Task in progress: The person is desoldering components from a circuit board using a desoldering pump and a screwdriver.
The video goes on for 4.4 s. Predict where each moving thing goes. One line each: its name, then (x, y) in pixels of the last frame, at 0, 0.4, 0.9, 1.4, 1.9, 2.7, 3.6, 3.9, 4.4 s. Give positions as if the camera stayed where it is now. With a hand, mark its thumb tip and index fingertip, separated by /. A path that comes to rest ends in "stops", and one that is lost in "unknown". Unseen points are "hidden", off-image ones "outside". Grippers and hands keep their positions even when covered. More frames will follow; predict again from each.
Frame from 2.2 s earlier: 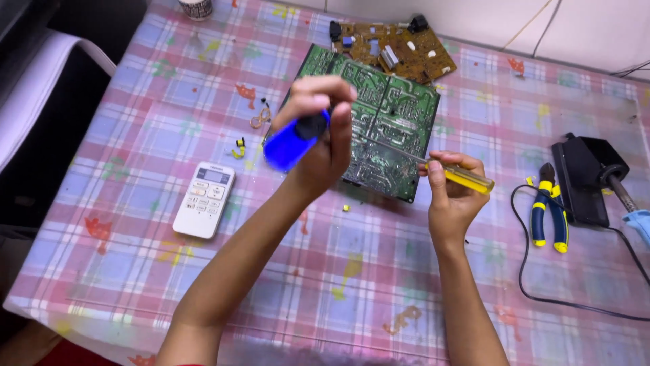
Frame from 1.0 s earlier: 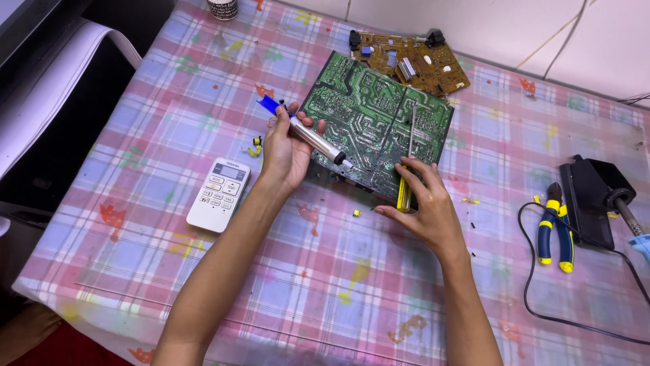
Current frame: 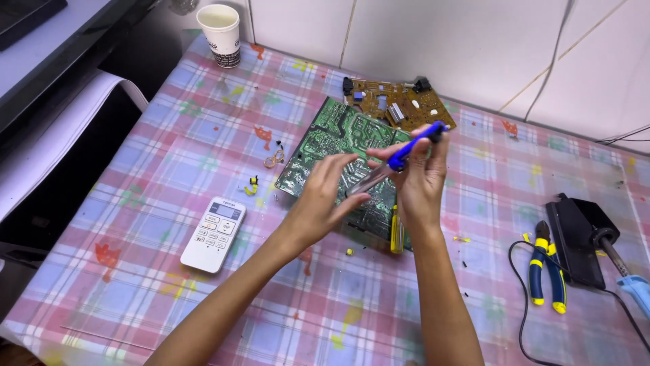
blue and silver desoldering pump: (394, 165) (435, 182) (450, 184) (437, 180) (429, 168) (355, 180) (328, 166) (317, 166) (273, 155)
left hand: (366, 196)/(358, 160) (318, 182)/(317, 175) (325, 188)/(322, 183) (334, 197)/(333, 195) (335, 197)/(335, 195) (347, 207)/(347, 189) (329, 196)/(330, 188) (325, 189)/(323, 177) (285, 154)/(273, 147)
right hand: (426, 145)/(410, 137) (488, 152)/(462, 142) (476, 157)/(491, 129) (457, 161)/(453, 144) (464, 149)/(451, 135) (348, 180)/(358, 150) (328, 154)/(327, 112) (316, 146)/(314, 111) (403, 249)/(386, 242)

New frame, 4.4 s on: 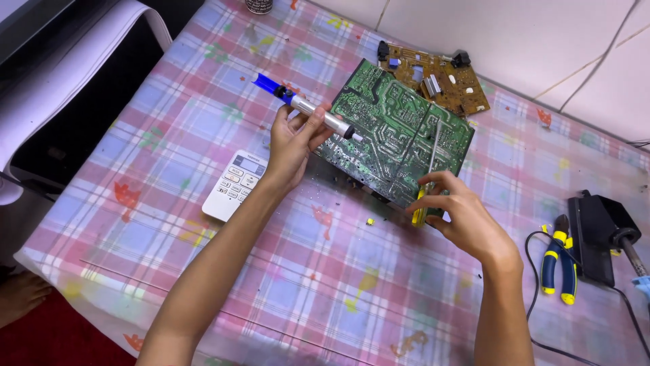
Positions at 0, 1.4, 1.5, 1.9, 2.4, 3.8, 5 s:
blue and silver desoldering pump: (307, 108) (311, 111) (316, 111) (316, 109) (293, 110) (347, 100) (390, 96)
yellow-handled screwdriver: (429, 176) (455, 152) (459, 153) (534, 170) (505, 191) hidden hidden
small blue electronic component: hidden hidden hidden hidden hidden (414, 116) (476, 91)
left hand: (322, 108)/(307, 100) (317, 113)/(309, 104) (320, 113)/(317, 108) (318, 107)/(325, 93) (313, 104)/(309, 106) (389, 96)/(388, 74) (429, 113)/(440, 86)
right hand: (428, 223)/(412, 213) (495, 155)/(490, 148) (474, 157)/(495, 150) (564, 169)/(563, 147) (509, 171)/(517, 167) (419, 113)/(418, 115) (482, 96)/(481, 92)

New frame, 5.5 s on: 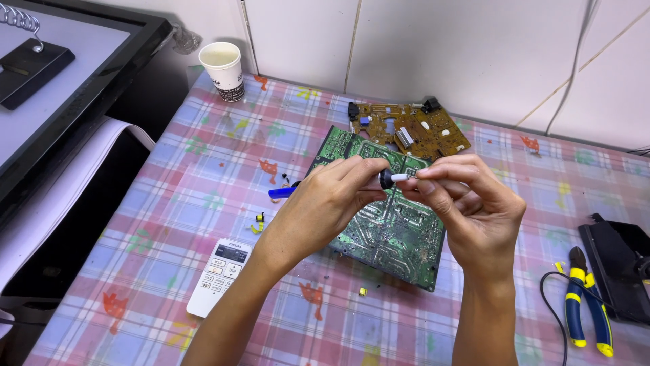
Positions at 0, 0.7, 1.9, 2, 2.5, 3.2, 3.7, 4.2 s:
blue and silver desoldering pump: (338, 185) (333, 189) (333, 196) (332, 196) (343, 198) (337, 190) stops
small blue electronic component: (416, 176) (412, 184) (412, 189) (412, 189) (418, 189) (418, 181) (411, 182) (414, 188)
left hand: (381, 197)/(385, 170) (379, 203)/(384, 176) (379, 207)/(383, 181) (383, 206)/(385, 182) (387, 210)/(388, 184) (386, 197)/(382, 175) (381, 198)/(382, 172) (383, 206)/(382, 179)
right hand: (421, 181)/(423, 178) (417, 190)/(418, 185) (412, 197)/(415, 188) (415, 196)/(417, 188) (428, 194)/(423, 184) (416, 191)/(440, 170) (410, 184)/(420, 178) (418, 186)/(422, 184)

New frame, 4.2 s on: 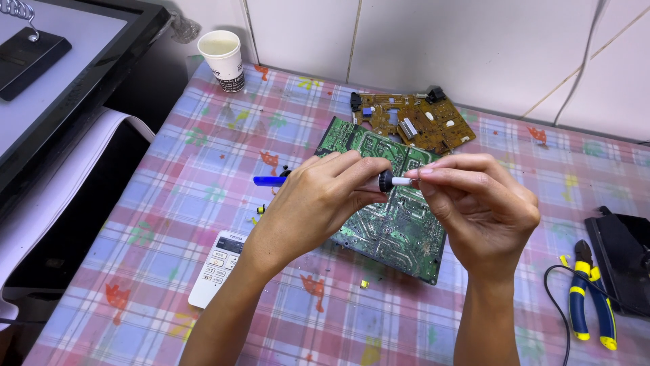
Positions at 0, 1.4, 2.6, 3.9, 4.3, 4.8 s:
blue and silver desoldering pump: (333, 181) (327, 186) (326, 188) (317, 202) stops
small blue electronic component: (417, 180) (409, 182) (410, 184) (395, 166) (414, 175) (401, 181)
left hand: (385, 199)/(384, 171) (380, 203)/(378, 180) (377, 205)/(378, 181) (373, 192)/(351, 188) (378, 201)/(361, 194) (375, 201)/(358, 198)
right hand: (422, 178)/(425, 176) (412, 180)/(413, 178) (410, 181)/(413, 182) (399, 163)/(403, 162) (419, 167)/(424, 164) (396, 187)/(401, 176)

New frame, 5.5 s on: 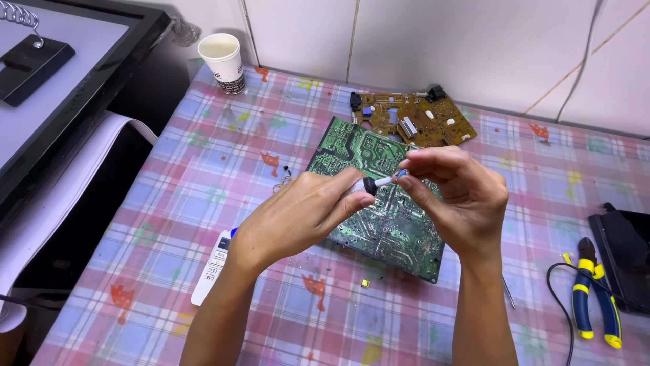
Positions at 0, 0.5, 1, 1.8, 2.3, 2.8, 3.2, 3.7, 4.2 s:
blue and silver desoldering pump: (315, 205) (315, 205) (312, 205) (312, 205) (315, 202) (324, 199) (323, 193) (320, 189) (330, 184)
small blue electronic component: (401, 174) (402, 172) (394, 178) (393, 179) (381, 167) (416, 180) (402, 198) (405, 192) (407, 183)
left hand: (369, 200)/(348, 201) (370, 200)/(350, 202) (367, 198)/(345, 204) (367, 196)/(338, 209) (362, 180)/(347, 199) (375, 202)/(364, 193) (376, 215)/(377, 188) (375, 207)/(369, 184) (384, 201)/(389, 176)
right hand: (398, 184)/(412, 161) (399, 175)/(415, 172) (395, 174)/(398, 177) (392, 175)/(395, 178) (389, 162)/(385, 172) (419, 167)/(423, 162) (407, 194)/(407, 194) (408, 189)/(410, 192) (407, 184)/(417, 181)

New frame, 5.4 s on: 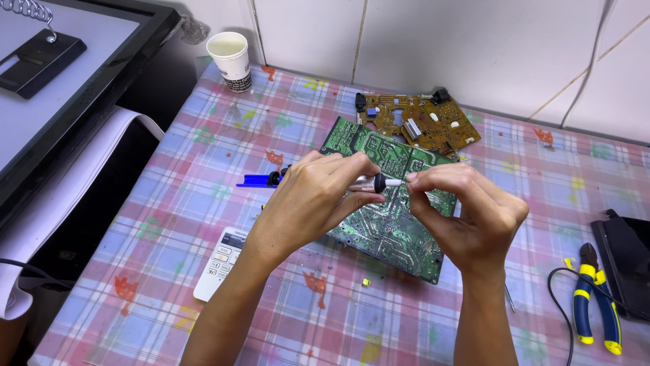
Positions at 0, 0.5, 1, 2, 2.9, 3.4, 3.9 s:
blue and silver desoldering pump: (320, 182) (314, 179) (325, 198) (405, 200) (468, 140) (463, 185) (448, 164)
small blue electronic component: (408, 182) (420, 170) hidden hidden hidden hidden hidden
left hand: (384, 200)/(368, 177) (381, 192)/(363, 172) (388, 188)/(389, 161) (360, 236)/(353, 215) (323, 217)/(320, 214) (329, 224)/(328, 221) (344, 234)/(342, 229)
right hand: (410, 175)/(417, 188) (420, 173)/(436, 164) (480, 202)/(477, 194) (448, 180)/(390, 170) (493, 127)/(462, 104) (554, 163)/(471, 195) (474, 132)/(475, 103)

